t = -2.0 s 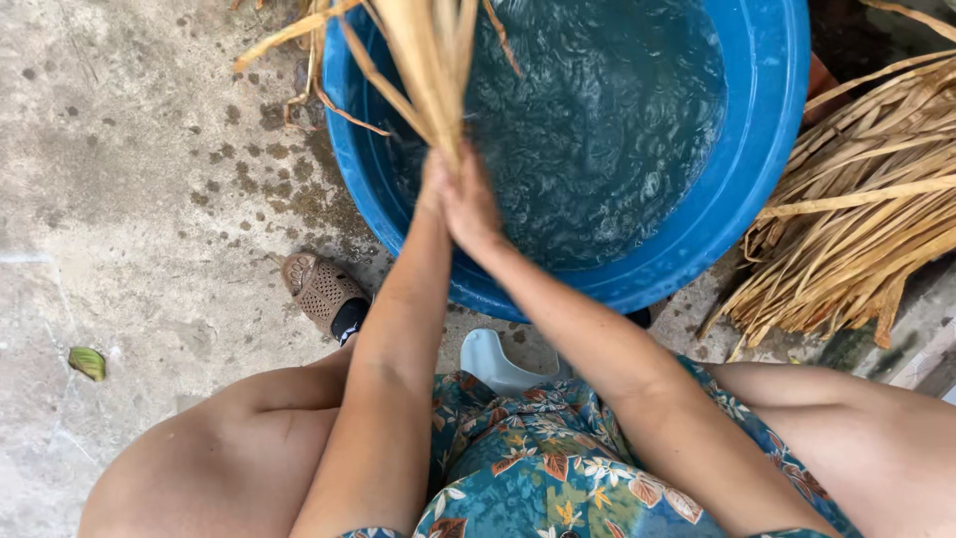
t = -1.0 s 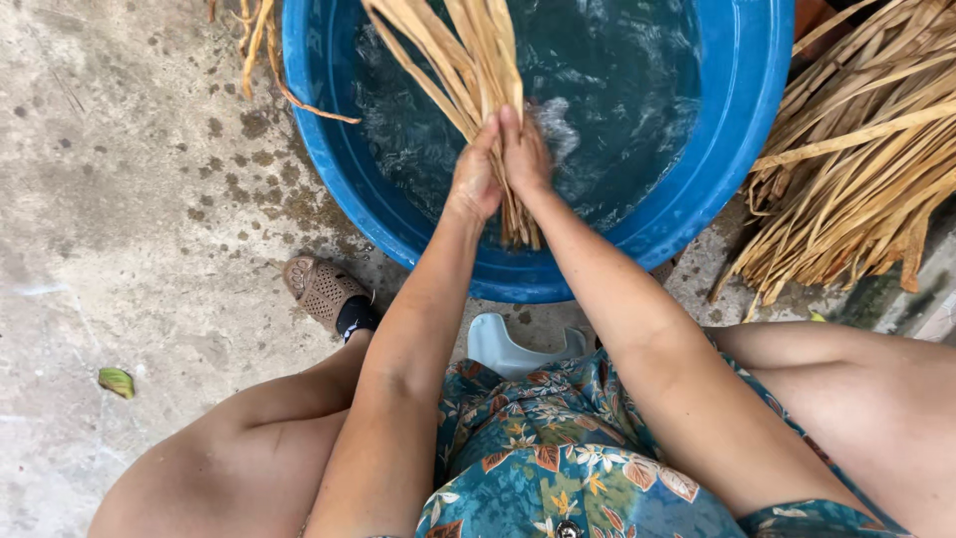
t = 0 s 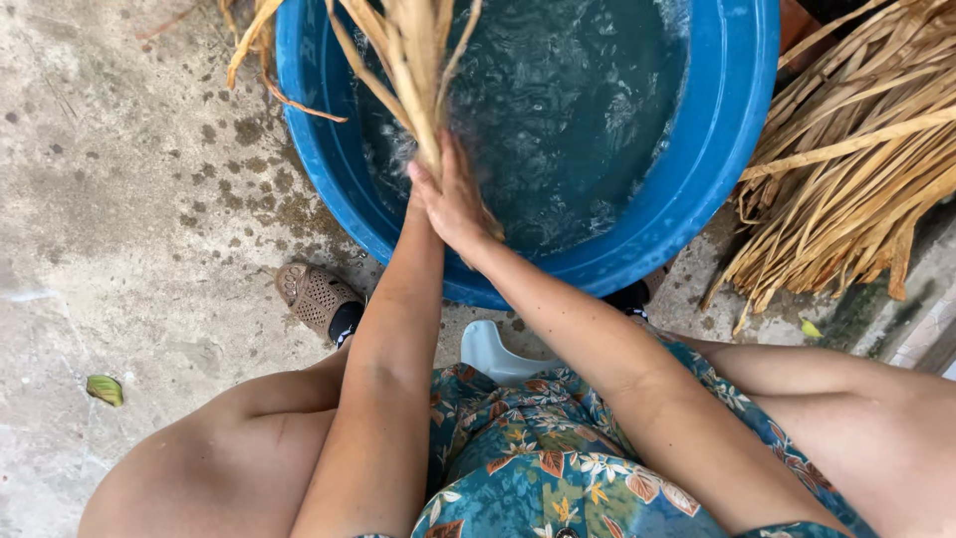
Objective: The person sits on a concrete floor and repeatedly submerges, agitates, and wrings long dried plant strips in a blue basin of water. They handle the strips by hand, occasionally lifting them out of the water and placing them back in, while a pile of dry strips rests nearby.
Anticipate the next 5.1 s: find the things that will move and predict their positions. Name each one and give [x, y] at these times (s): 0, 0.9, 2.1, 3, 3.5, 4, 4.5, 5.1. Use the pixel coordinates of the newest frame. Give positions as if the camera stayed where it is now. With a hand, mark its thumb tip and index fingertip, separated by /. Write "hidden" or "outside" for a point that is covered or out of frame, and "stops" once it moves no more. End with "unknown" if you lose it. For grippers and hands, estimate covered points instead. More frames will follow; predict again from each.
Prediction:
bunch of long tan plant strips: [415, 67] [466, 78] [484, 73] [446, 99] [440, 122] [541, 124] [447, 100] [523, 118]
left hand: [435, 100]/[481, 64] [495, 133]/[483, 139] [429, 40]/[508, 50] [427, 43]/[477, 32] [482, 105]/[454, 103] [576, 219]/[563, 177] [460, 48]/[505, 16] [528, 88]/[541, 82]
right hand: [387, 112]/[432, 58] [519, 111]/[518, 124] [451, 80]/[471, 81] [423, 75]/[455, 22] [486, 84]/[495, 75] [506, 107]/[515, 119] [430, 50]/[458, 6] [508, 76]/[514, 77]

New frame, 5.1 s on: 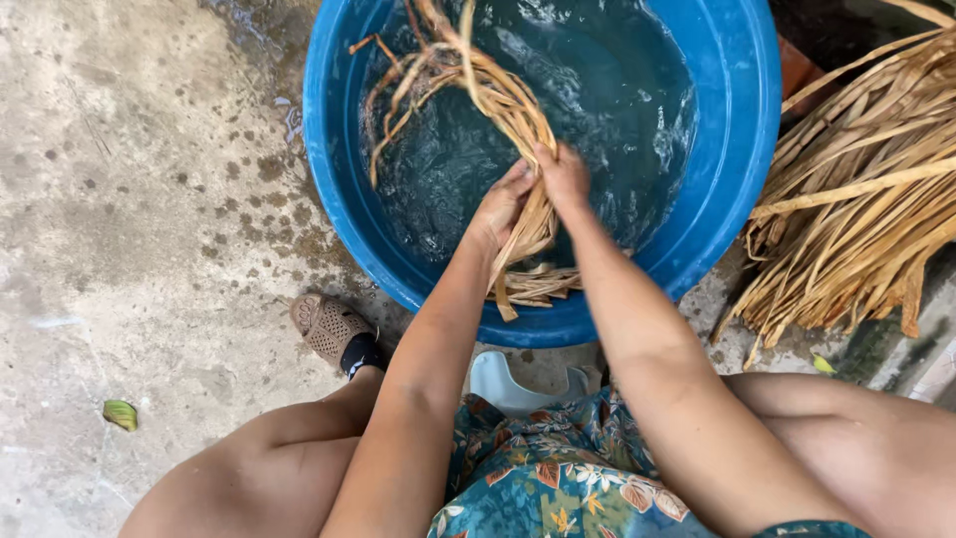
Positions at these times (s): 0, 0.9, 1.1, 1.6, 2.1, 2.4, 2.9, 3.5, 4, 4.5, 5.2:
bunch of long tan plant strips: [535, 157] [453, 154] [489, 151] [561, 206] [508, 218] [562, 199] [546, 220] [568, 213] [515, 175] [508, 181] [457, 192]
left hand: [540, 131]/[552, 123] [432, 103]/[479, 93] [493, 91]/[525, 91] [600, 244]/[582, 213] [408, 73]/[469, 64] [486, 86]/[525, 75] [546, 146]/[562, 148] [484, 115]/[520, 122] [436, 67]/[419, 89] [486, 121]/[517, 130] [407, 95]/[452, 80]
right hand: [520, 117]/[526, 118] [436, 135]/[451, 76] [481, 110]/[481, 85] [486, 164]/[511, 123] [401, 145]/[426, 74] [485, 73]/[512, 28] [504, 112]/[507, 107] [461, 89]/[474, 65] [578, 44]/[572, 66] [473, 103]/[493, 93] [404, 121]/[422, 71]

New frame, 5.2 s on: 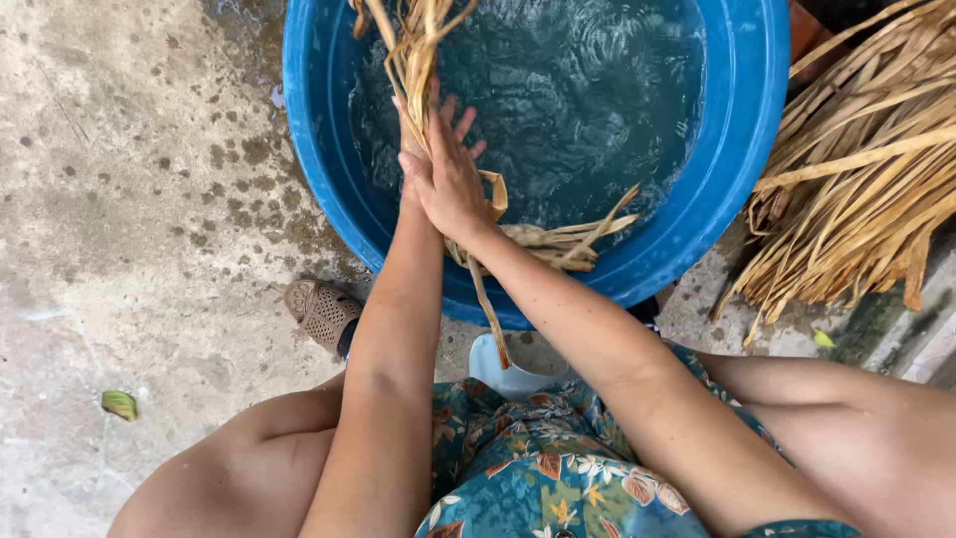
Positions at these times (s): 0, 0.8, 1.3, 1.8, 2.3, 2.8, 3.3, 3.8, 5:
bunch of long tan plant strips: [448, 172] [450, 164] [445, 143] [477, 159] [434, 124] [442, 106] [469, 132] [472, 107] [471, 134]
left hand: [393, 69]/[440, 52] [407, 123]/[478, 68] [419, 68]/[479, 69] [533, 151]/[528, 164] [446, 101]/[488, 97] [425, 65]/[481, 71] [491, 113]/[470, 118] [493, 108]/[525, 109] [502, 155]/[495, 154]
right hand: [389, 98]/[408, 43] [420, 98]/[470, 28] [409, 94]/[433, 27] [469, 143]/[479, 151] [435, 165]/[449, 158] [442, 125]/[449, 105] [553, 100]/[554, 122] [493, 108]/[510, 122] [513, 170]/[512, 153]

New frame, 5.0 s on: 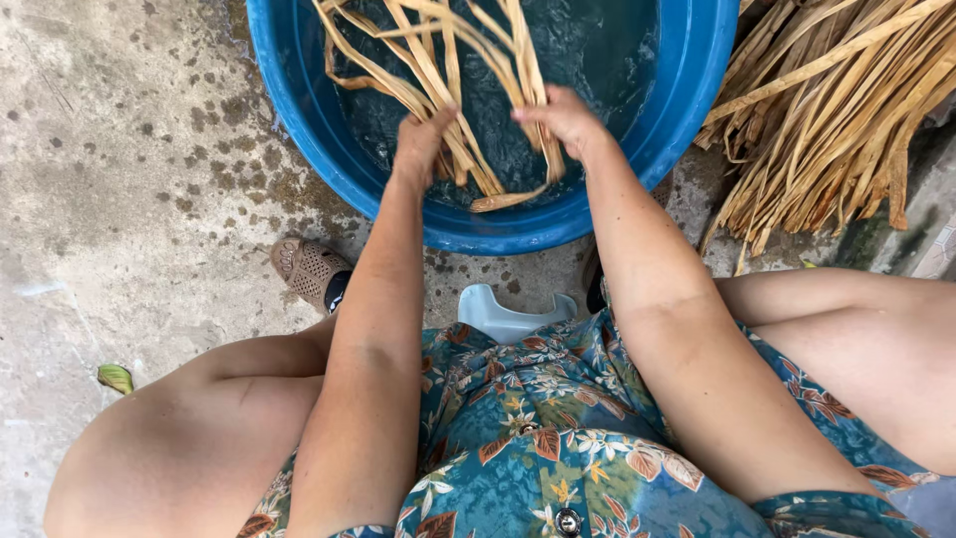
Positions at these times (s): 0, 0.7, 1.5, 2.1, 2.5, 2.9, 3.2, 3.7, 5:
bunch of long tan plant strips: [441, 72] [444, 77] [450, 81] [453, 75] [451, 73] [463, 68] [482, 53] [483, 45] outside
left hand: [473, 93]/[468, 98] [507, 105]/[499, 113] [512, 104]/[508, 102] [526, 128]/[518, 112] [507, 95]/[515, 86] [522, 94]/[511, 105] [443, 79]/[412, 85] [504, 177]/[501, 189] outside
right hand: [483, 105]/[483, 91] [466, 106]/[466, 94] [489, 60]/[492, 64] [524, 15]/[513, 60] [463, 124]/[464, 124] [471, 124]/[468, 117] [495, 103]/[490, 103] [474, 101]/[472, 112] outside

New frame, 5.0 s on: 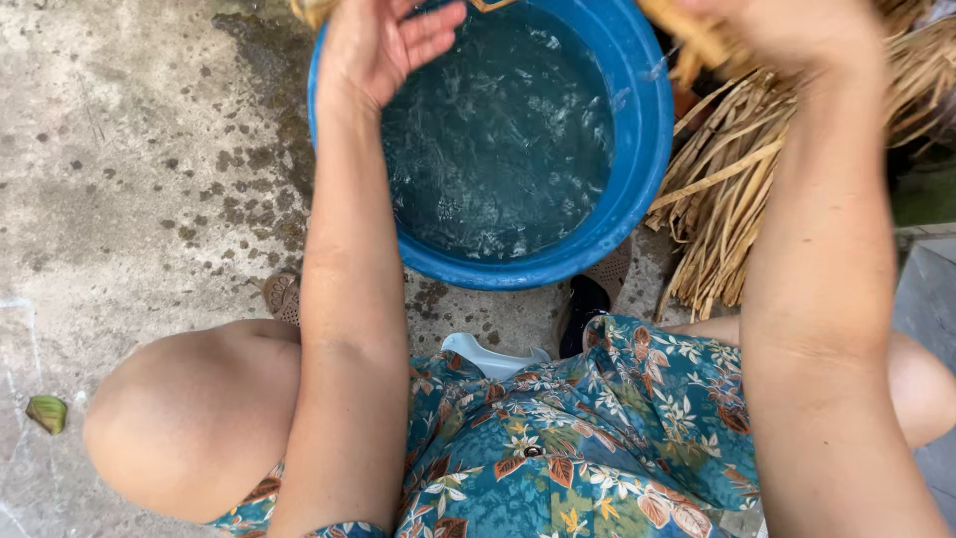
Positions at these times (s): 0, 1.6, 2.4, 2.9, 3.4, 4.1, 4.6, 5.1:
bunch of long tan plant strips: [680, 22] [485, 76] [548, 94] [537, 86] [521, 87] [502, 80] [502, 83] [504, 70]
left hand: outside outside [568, 24]/[584, 8] outside [570, 77]/[571, 56] [549, 72]/[540, 48] [545, 67]/[544, 51] [545, 44]/[548, 34]
right hand: [655, 23]/[649, 22] [678, 11]/outside outside [553, 25]/outside [574, 9]/outside outside outside outside

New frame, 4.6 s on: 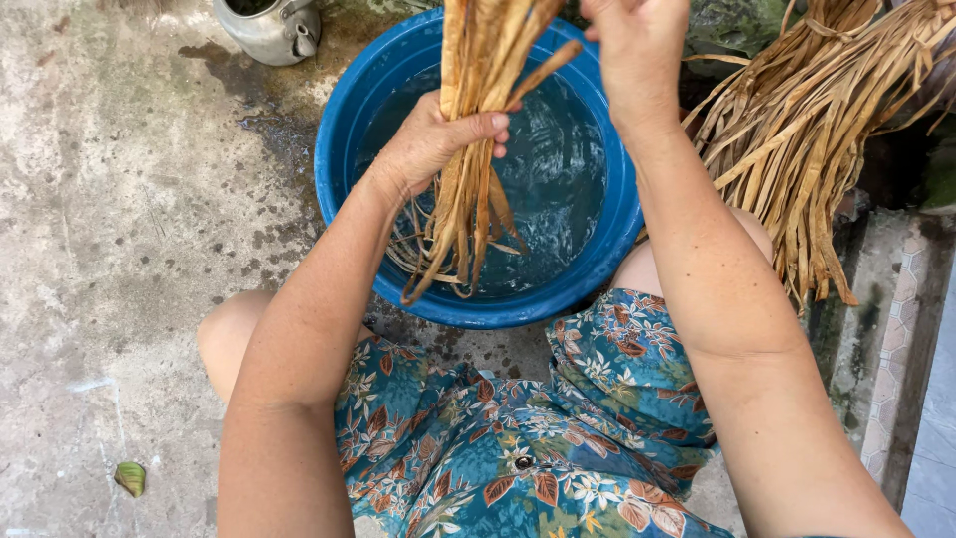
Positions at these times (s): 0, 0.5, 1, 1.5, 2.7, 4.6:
bunch of long tan plant strips: [472, 142] [470, 132] [468, 133] [475, 134] [554, 94] [588, 53]
left hand: [506, 122]/[508, 107] [501, 105]/[508, 93] [492, 119]/[509, 98] [503, 137]/[512, 120] [480, 189]/[477, 171] [397, 141]/[369, 122]
right hand: outside [526, 50]/outside [541, 42]/outside [541, 27]/[545, 10] unknown

